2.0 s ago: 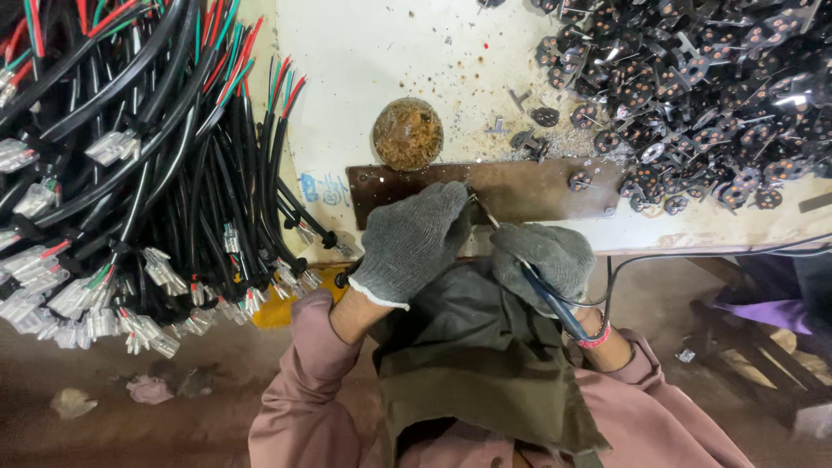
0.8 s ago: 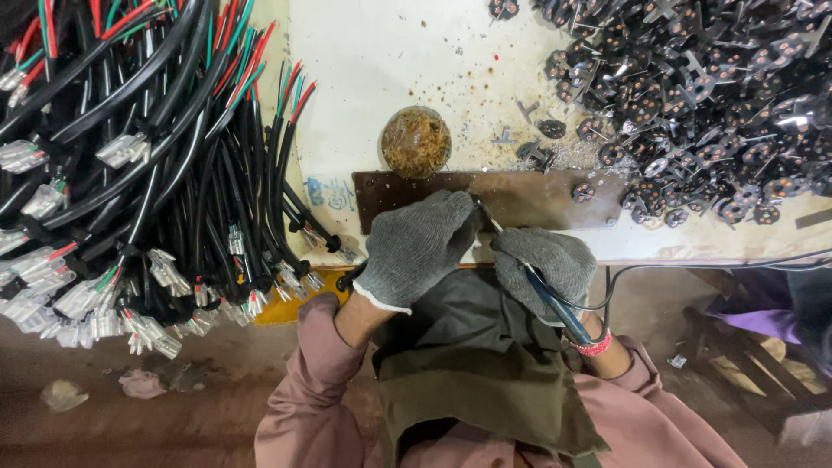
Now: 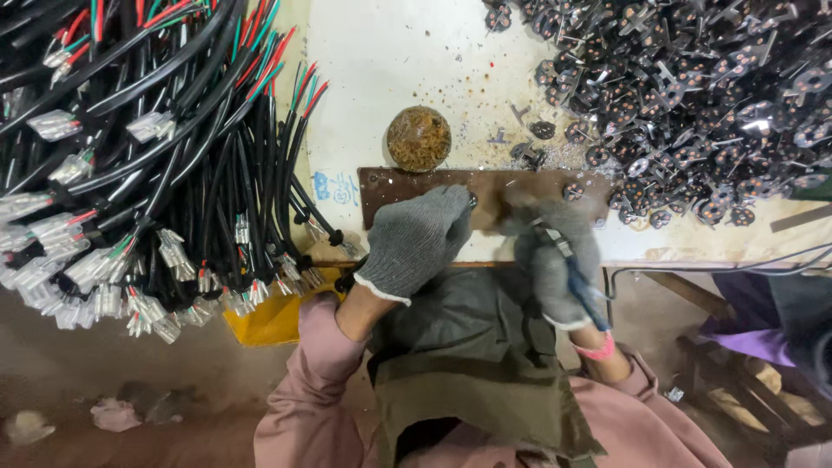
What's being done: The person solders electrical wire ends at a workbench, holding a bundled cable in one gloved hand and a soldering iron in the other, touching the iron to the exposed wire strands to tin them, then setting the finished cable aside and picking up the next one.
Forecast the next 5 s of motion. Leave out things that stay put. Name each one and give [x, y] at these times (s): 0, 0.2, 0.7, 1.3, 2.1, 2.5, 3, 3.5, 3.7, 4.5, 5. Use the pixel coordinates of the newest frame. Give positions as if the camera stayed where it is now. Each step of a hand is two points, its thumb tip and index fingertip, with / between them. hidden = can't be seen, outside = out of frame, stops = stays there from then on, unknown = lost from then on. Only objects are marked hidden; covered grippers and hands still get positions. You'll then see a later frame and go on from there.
blue-handled soldering iron: [569, 263] [595, 323] [563, 288] [497, 239] [537, 275] [534, 272] [536, 270] [553, 262] [545, 263] [541, 260] [548, 260]
black cable with round connector: [471, 202] [447, 218] [467, 218] [461, 208] [463, 212] [454, 222] [458, 221] [461, 222] [467, 226] [464, 218] [484, 224]
left hand: [460, 217]/[458, 207] [442, 227]/[434, 227] [461, 231]/[451, 228] [461, 240]/[452, 218] [464, 216]/[449, 225] [449, 259]/[457, 231] [459, 255]/[461, 233] [461, 244]/[460, 236] [465, 251]/[465, 238] [465, 244]/[463, 232] [478, 241]/[479, 236]
right hand: [535, 251]/[536, 227] [545, 275]/[545, 253] [526, 273]/[533, 262] [487, 215]/[487, 187] [482, 256]/[508, 236] [482, 250]/[510, 227] [482, 247]/[511, 222] [495, 237]/[524, 211] [492, 248]/[526, 216] [501, 234]/[525, 206] [502, 239]/[541, 223]

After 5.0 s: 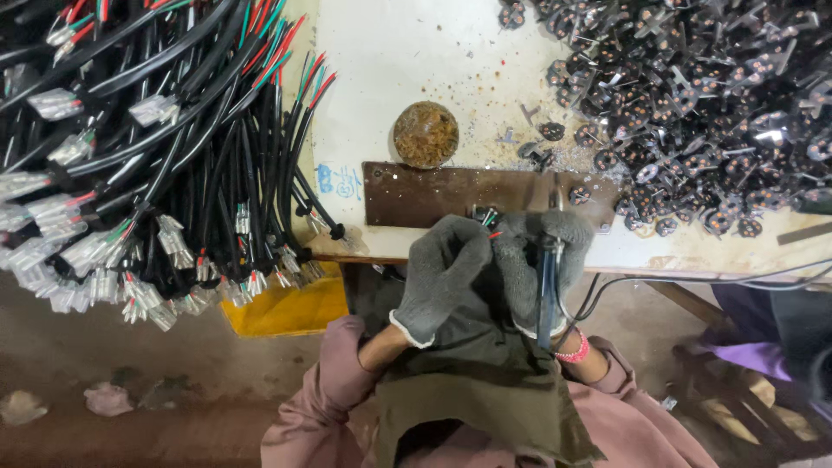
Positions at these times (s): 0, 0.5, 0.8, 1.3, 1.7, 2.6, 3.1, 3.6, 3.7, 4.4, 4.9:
blue-handled soldering iron: [550, 264] [556, 262] [539, 275] [517, 264] [522, 266] [550, 294] [518, 304] [527, 298] stops
black cable with round connector: [487, 225] [370, 128] [441, 219] [473, 229] [473, 221] stops
left hand: [480, 241]/[482, 236] [398, 155]/[392, 152] [441, 248]/[438, 240] [464, 251]/[467, 235] [465, 238]/[465, 221] [465, 228]/[464, 215] stops
right hand: [505, 241]/[545, 225] [512, 234]/[521, 221] [495, 234]/[512, 225] [486, 245]/[491, 221] [496, 240]/[494, 222] [519, 258]/[510, 240] [501, 291]/[496, 270] [496, 276]/[499, 265] [495, 275]/[501, 261] [497, 272]/[504, 258] [501, 279]/[504, 260]

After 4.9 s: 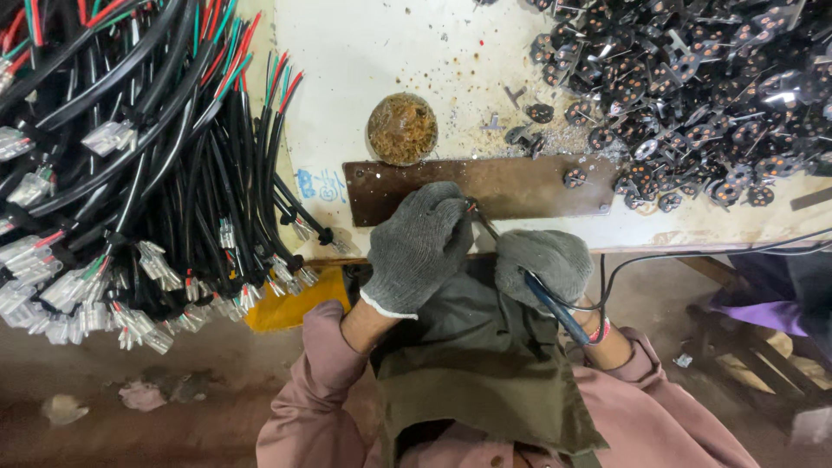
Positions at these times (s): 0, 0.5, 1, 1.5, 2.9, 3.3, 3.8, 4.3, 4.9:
blue-handled soldering iron: [534, 282] [538, 275] [537, 280] [532, 281] [588, 253] [543, 243] [649, 296] [559, 250] [585, 222]
black cable with round connector: [469, 207] [471, 206] [470, 207] [470, 210] [434, 197] [432, 200] [435, 204] [478, 211] hidden
left hand: [466, 219]/[463, 207] [465, 220]/[465, 209] [466, 220]/[465, 209] [463, 222]/[462, 211] [429, 209]/[424, 206] [431, 212]/[424, 206] [434, 212]/[429, 211] [472, 227]/[472, 208] [494, 193]/[497, 143]
right hand: [502, 264]/[504, 245] [508, 249]/[509, 238] [506, 262]/[512, 247] [505, 268]/[509, 249] [539, 195]/[550, 191] [523, 220]/[512, 192] [559, 241]/[568, 221] [511, 228]/[518, 212] [550, 191]/[562, 180]

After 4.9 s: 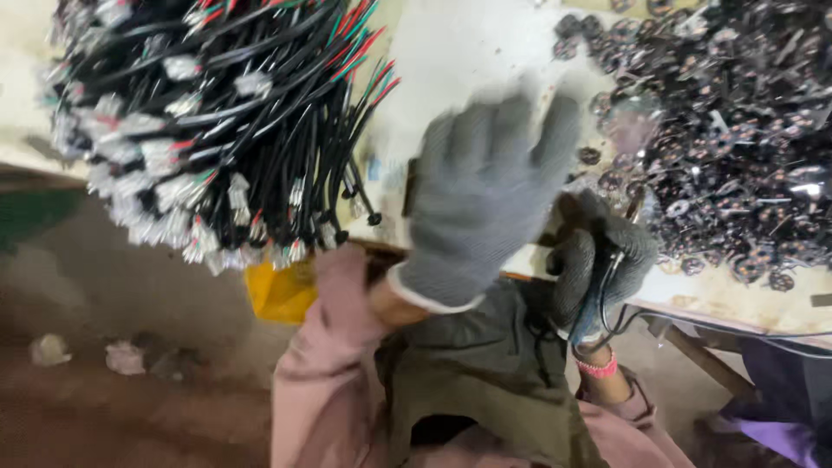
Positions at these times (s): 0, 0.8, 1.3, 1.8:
blue-handled soldering iron: [608, 273] [596, 274] [648, 332] [563, 306]
black cable with colored wire ends: hidden [332, 115] [521, 294] [487, 257]
left hand: [537, 210]/[550, 166] [348, 188]/[335, 165] [480, 308]/[486, 298] [475, 270]/[477, 259]
right hand: [581, 238]/[594, 231] [582, 246]/[601, 235] [575, 273]/[581, 265] [530, 280]/[538, 269]

